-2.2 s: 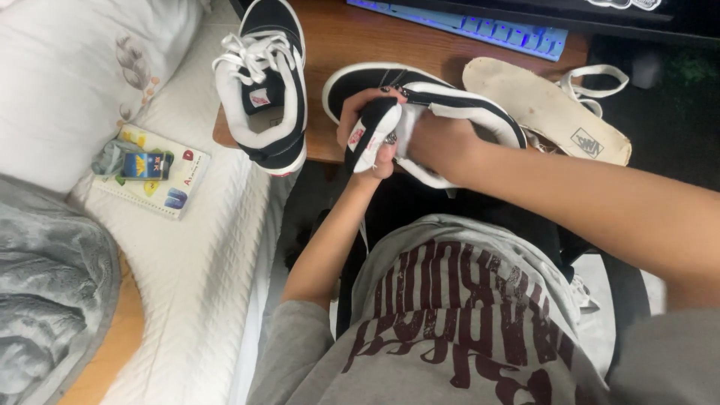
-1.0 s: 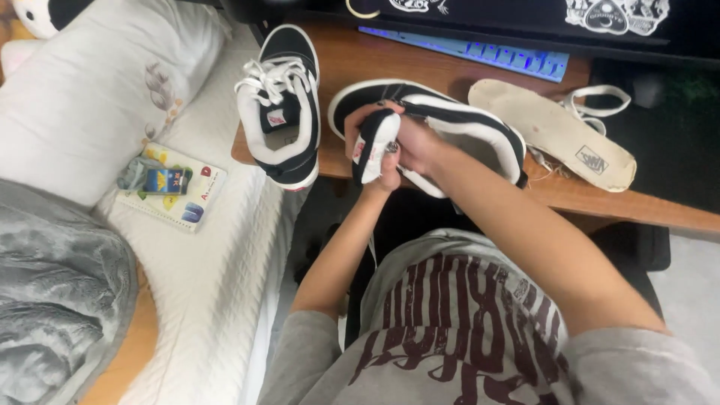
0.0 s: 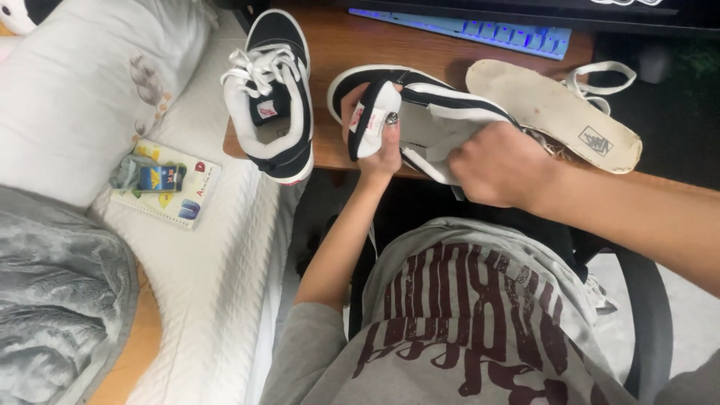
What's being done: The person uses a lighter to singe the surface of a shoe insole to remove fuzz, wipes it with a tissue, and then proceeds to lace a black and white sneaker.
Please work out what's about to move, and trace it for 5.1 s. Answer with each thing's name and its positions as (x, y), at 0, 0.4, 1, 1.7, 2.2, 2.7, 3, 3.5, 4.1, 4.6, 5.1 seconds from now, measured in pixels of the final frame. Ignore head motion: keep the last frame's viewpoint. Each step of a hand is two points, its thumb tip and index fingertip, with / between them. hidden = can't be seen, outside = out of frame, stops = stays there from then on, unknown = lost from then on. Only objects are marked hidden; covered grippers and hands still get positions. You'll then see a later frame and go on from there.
unlaced black and white sneaker: (425, 119) (428, 119) (431, 122) (431, 122) (432, 115) (429, 120) (426, 126) (426, 127) (419, 126) (412, 128) (410, 128)
beige insole: (554, 114) (554, 114) (554, 114) (554, 114) (554, 114) (554, 114) (556, 108) (547, 113) (532, 123) (528, 128) (520, 127)
crumpled white tissue: (446, 146) hidden hidden hidden (714, 72) (703, 106) (683, 116) stops
left hand: (395, 122)/(376, 87) (402, 113)/(383, 82) (400, 117)/(384, 88) (402, 106)/(381, 82) (406, 101)/(387, 77) (394, 110)/(374, 77) (395, 111)/(373, 73) (388, 111)/(373, 77) (396, 104)/(378, 72) (387, 122)/(371, 78) (393, 110)/(373, 76)
right hand: (472, 172)/(481, 180) (401, 132)/(380, 128) (464, 150)/(466, 148) (464, 139)/(467, 133) outside (649, 137)/(685, 88) (581, 157)/(614, 97) unknown

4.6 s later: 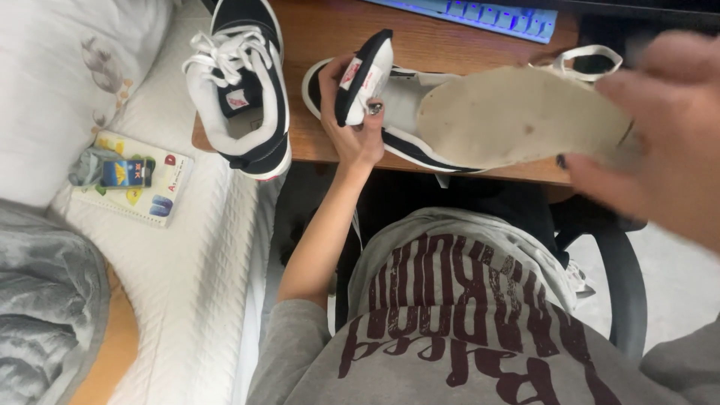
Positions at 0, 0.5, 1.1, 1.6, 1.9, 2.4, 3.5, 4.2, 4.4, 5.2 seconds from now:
unlaced black and white sneaker: (399, 116) (397, 116) (402, 116) (403, 118) (405, 119) (407, 116) (405, 112) (414, 109) (413, 110) (418, 113)
beige insole: (526, 117) (517, 114) (531, 132) (513, 126) (457, 119) (461, 124) (431, 109) (434, 104) stops
left hand: (373, 111)/(353, 61) (378, 97)/(356, 59) (378, 110)/(355, 62) (386, 119)/(360, 67) (393, 120)/(367, 68) (393, 113)/(365, 64) (399, 99)/(373, 59) (403, 95)/(377, 55) (404, 92)/(374, 56) (412, 96)/(390, 54)
right hand: (567, 163)/(598, 100) (515, 155)/(561, 74) (527, 164)/(560, 103) (466, 137)/(488, 111) (430, 142)/(453, 85) (496, 180)/(517, 95) (494, 160)/(487, 131) (461, 170)/(494, 148) (463, 171)/(480, 158) (440, 187)/(453, 137)

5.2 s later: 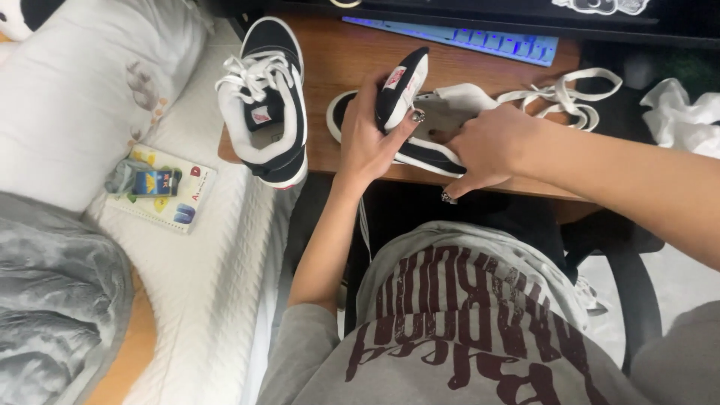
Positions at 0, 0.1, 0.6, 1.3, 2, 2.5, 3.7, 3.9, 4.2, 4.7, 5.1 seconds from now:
unlaced black and white sneaker: (421, 128) (422, 128) (423, 129) (420, 147) (411, 132) (405, 126) (383, 105) stops
beige insole: (434, 118) (434, 117) (440, 123) (423, 100) (383, 78) (392, 71) (362, 68) stops
bunch of beige thread scraps: hidden hidden hidden (540, 153) (540, 153) (540, 153) (540, 153) (534, 157) (540, 157) (498, 136) (462, 135)
left hand: (415, 113)/(396, 76) (417, 115)/(397, 78) (423, 120)/(399, 80) (423, 183)/(398, 122) (417, 141)/(376, 121) (404, 112)/(398, 106) (494, 186)/(498, 170) (488, 183)/(493, 168) (498, 193)/(499, 184) (504, 235)/(506, 223) (498, 258)/(506, 247)
right hand: (443, 198)/(456, 152) (439, 194)/(456, 148) (457, 186)/(482, 158) (468, 120)/(451, 131) (442, 131)/(421, 79) (415, 121)/(408, 67) (537, 158)/(551, 134) (541, 160)/(545, 152) (556, 159)/(558, 152) (513, 139)/(516, 133) (476, 133)/(480, 129)

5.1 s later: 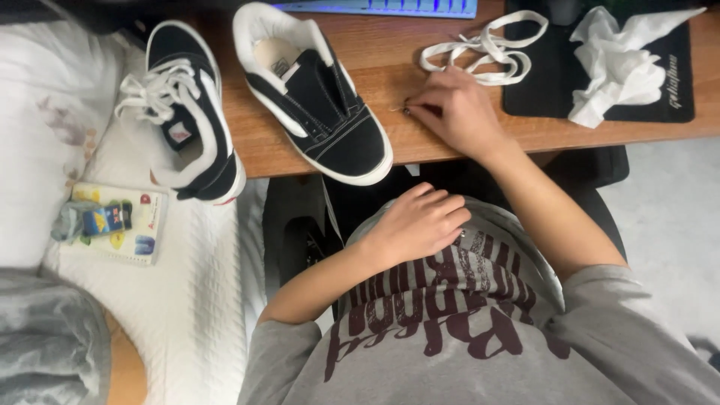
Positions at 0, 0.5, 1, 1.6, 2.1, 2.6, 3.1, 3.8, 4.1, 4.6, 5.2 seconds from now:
crumpled white tissue: (619, 63) (619, 63) (619, 63) (619, 63) (619, 63) (619, 63) (618, 46) (430, 132) (415, 135) (411, 140) (417, 151)
loose white shoelace: (484, 51) (484, 51) (484, 51) (484, 51) (483, 54) (490, 68) (481, 77) (473, 80) stops
bunch of beige thread scraps: (403, 109) (417, 125) hidden hidden hidden hidden hidden hidden hidden hidden hidden
left hand: (457, 229)/(463, 217) (464, 233)/(459, 224) (460, 234)/(465, 227) (456, 220)/(460, 212) (472, 197)/(483, 179) (465, 167)/(472, 148) (430, 142)/(430, 128) (397, 131)/(397, 126) (393, 129)/(393, 117) (377, 160)/(402, 126) (394, 136)/(399, 123)
right hand: (409, 107)/(414, 102) (433, 123)/(432, 115) outside (674, 65)/(674, 48) (467, 100)/(473, 90) (488, 164)/(482, 153) (637, 58)/(634, 66) (439, 119)/(416, 105) (412, 140)/(395, 122) (406, 132)/(404, 135) (408, 143)/(408, 149)

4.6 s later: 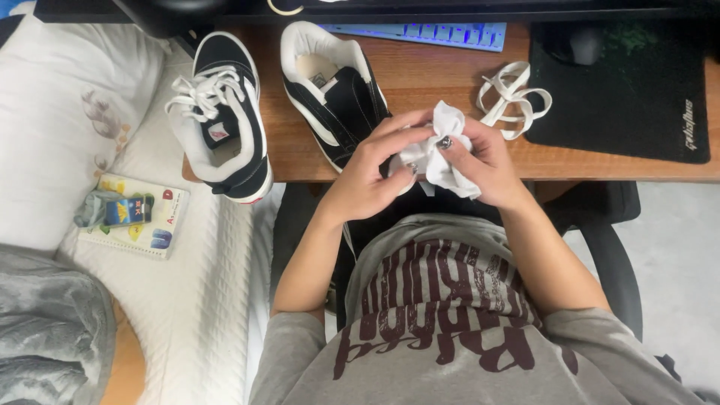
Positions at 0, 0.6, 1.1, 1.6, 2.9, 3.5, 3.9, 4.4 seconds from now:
crumpled white tissue: (441, 152) (445, 163) (456, 167) (459, 173) (458, 166) (456, 164) (464, 166) (453, 160)
loose white shoelace: (513, 100) (510, 101) (506, 102) (505, 107) (499, 109) (497, 105) (490, 106) (491, 104)
left hand: (408, 168)/(435, 138) (427, 146)/(431, 135) (438, 158)/(441, 141) (404, 139)/(403, 128) (430, 141)/(419, 147) (397, 125)/(400, 96) (365, 97)/(367, 107) (427, 135)/(420, 138)
right hand: (436, 145)/(433, 147) (437, 155)/(436, 161) (446, 149)/(444, 162) (453, 164)/(451, 175) (453, 153)/(451, 163) (454, 151)/(452, 160) (462, 149)/(463, 162) (450, 144)/(448, 154)

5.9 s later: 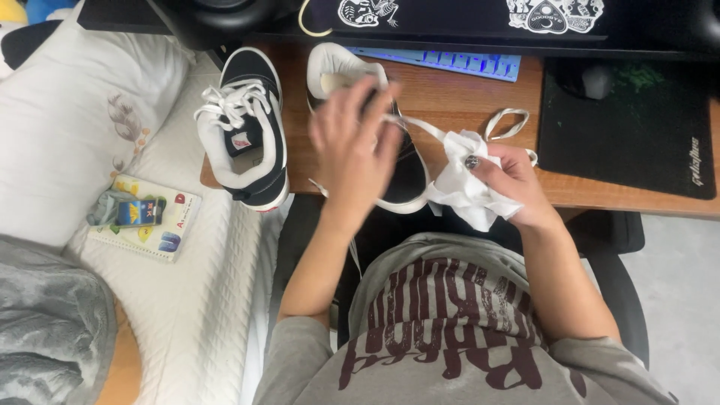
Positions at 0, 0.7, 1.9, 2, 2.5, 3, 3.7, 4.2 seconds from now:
crumpled white tissue: (470, 180) (474, 178) (479, 187) (501, 184) (474, 184) (474, 183) (472, 182) (585, 152)
loose white shoelace: (428, 128) (417, 118) (437, 146) (434, 130) (357, 131) (354, 132) (358, 126) (358, 113)
left hand: (402, 122)/(402, 91) (393, 116)/(390, 95) (424, 150)/(422, 156) (402, 129)/(404, 139) (442, 163)/(446, 150) (442, 152)/(441, 153) (442, 158)/(442, 143) (293, 89)/(300, 84)
right hand: (470, 164)/(467, 173) (477, 159)/(474, 169) (482, 165)/(479, 169) (492, 160)/(489, 161) (482, 162)/(475, 163) (480, 161)/(474, 166) (479, 159)/(474, 172) (604, 132)/(595, 116)

